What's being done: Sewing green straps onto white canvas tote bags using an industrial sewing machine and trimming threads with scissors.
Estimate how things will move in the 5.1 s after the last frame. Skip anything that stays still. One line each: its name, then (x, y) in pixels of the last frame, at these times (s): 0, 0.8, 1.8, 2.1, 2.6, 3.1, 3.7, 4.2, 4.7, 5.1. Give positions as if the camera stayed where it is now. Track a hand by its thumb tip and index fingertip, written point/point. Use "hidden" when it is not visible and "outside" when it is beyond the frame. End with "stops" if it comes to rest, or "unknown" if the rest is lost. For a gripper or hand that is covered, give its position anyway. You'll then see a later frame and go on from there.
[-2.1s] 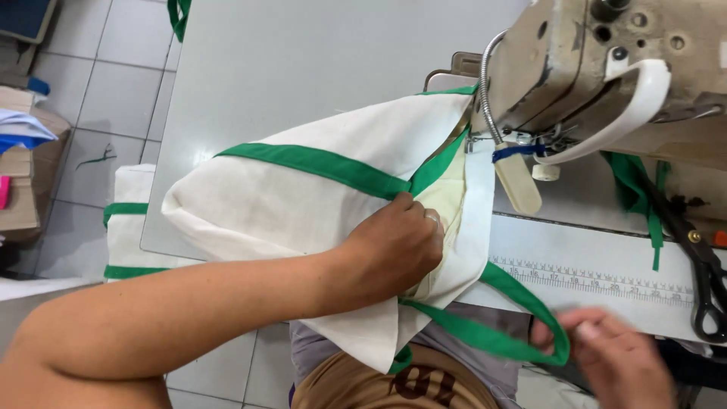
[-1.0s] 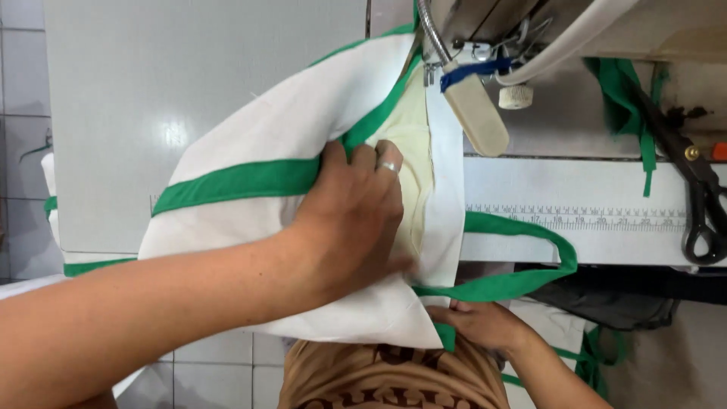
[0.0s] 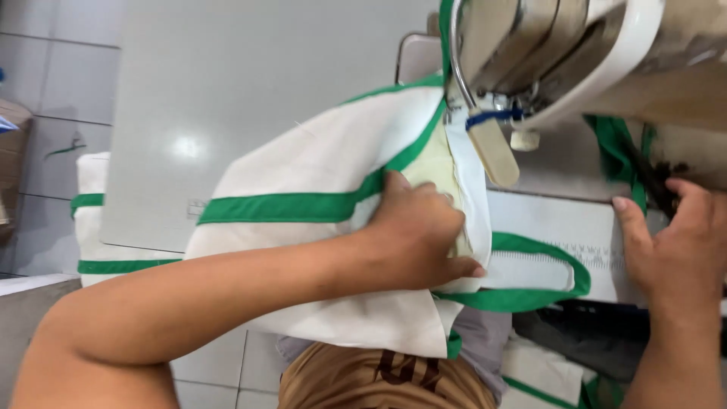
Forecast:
white canvas tote bag with green straps: (341, 216) (347, 216) (348, 214) (354, 209) (366, 212) (358, 218) (354, 219) (334, 206) (320, 210) (318, 204)
black tailor scissors: (670, 204) (721, 212) (539, 208) (572, 316) (571, 313) (669, 244) (658, 221) stops
loose green fabric strip: (616, 150) (622, 177) (585, 190) stops
left hand: (483, 275)/(433, 251) (440, 230)/(407, 250) (456, 245)/(426, 260) (477, 254)/(443, 263) (489, 348)/(446, 343) (441, 192)/(441, 212) (470, 171)/(463, 185) (437, 234)/(462, 183) (426, 235)/(450, 180) (425, 232)/(450, 172)
right hand: (625, 202)/(676, 181) (693, 209)/(700, 210) (508, 213)/(535, 219) (512, 325)/(536, 322) (535, 307)/(516, 304) (596, 193)/(607, 196) (482, 219)/(483, 224) (460, 244)/(454, 219) (463, 201)/(457, 180) (459, 189)/(458, 161)

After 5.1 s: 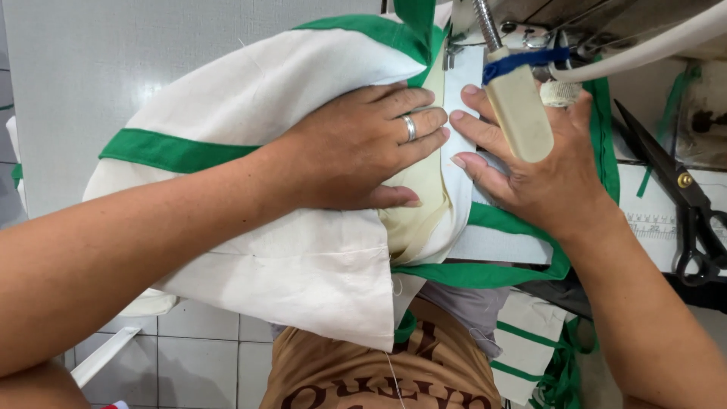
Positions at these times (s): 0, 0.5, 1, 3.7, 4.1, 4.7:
white canvas tote bag with green straps: (284, 176) (279, 162) (274, 157) (153, 157) (164, 172) (159, 183)
black tailor scissors: (684, 182) (684, 182) (684, 182) hidden (563, 211) (479, 151)
left hand: (414, 205)/(445, 131) (408, 191)/(441, 132) (403, 173)/(436, 120) (354, 141)/(374, 35) (337, 116)/(386, 98) (336, 69)/(382, 93)
right hand: (455, 151)/(456, 117) (456, 131)/(456, 97) (450, 132)/(455, 81) unknown

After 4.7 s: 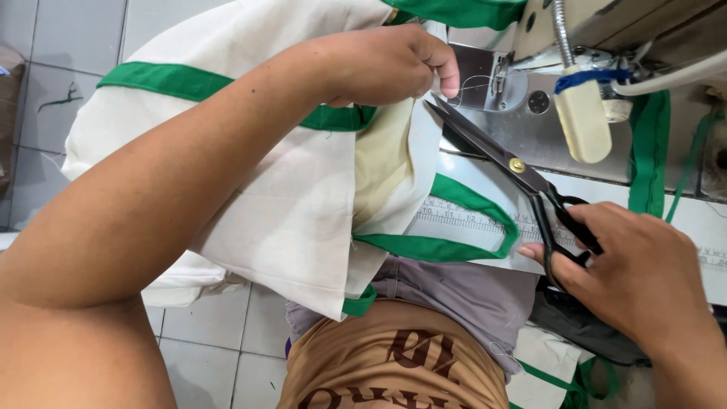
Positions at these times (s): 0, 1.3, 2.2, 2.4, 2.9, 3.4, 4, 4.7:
white canvas tote bag with green straps: (261, 153) (265, 143) (219, 121) (219, 121) (207, 131) (205, 99) (249, 78) (224, 30)
black tailor scissors: (519, 168) (429, 209) (670, 126) stops
left hand: (419, 75)/(452, 100) (374, 139)/(361, 150) (459, 172)/(444, 145) (482, 185)/(512, 98) (387, 174)/(351, 109) (239, 129)/(263, 119) (153, 246)/(132, 240) (77, 118)/(99, 100)
right hand: (530, 257)/(576, 217) (471, 280)/(440, 299) (493, 93)/(537, 103) (515, 126)/(516, 131) (521, 120)/(524, 106) (357, 178)/(345, 139) (377, 123)/(384, 93) (242, 137)/(245, 137)

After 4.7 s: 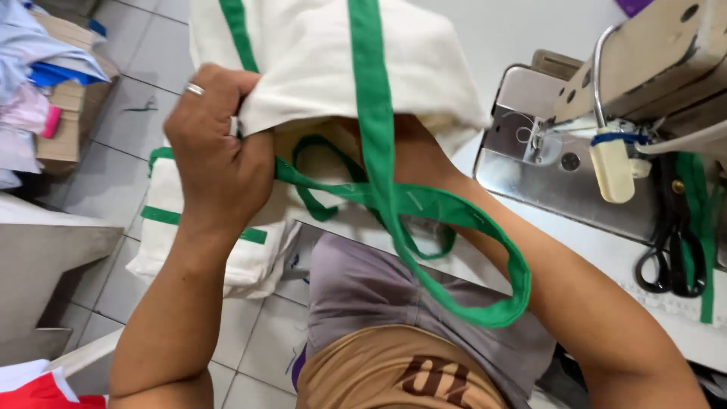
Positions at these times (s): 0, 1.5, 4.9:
white canvas tote bag with green straps: (335, 68) (357, 68) (423, 165)
left hand: (247, 106)/(266, 97) (338, 152)/(336, 109) (432, 135)/(395, 142)
right hand: (336, 143)/(332, 146) (448, 147)/(452, 136) outside

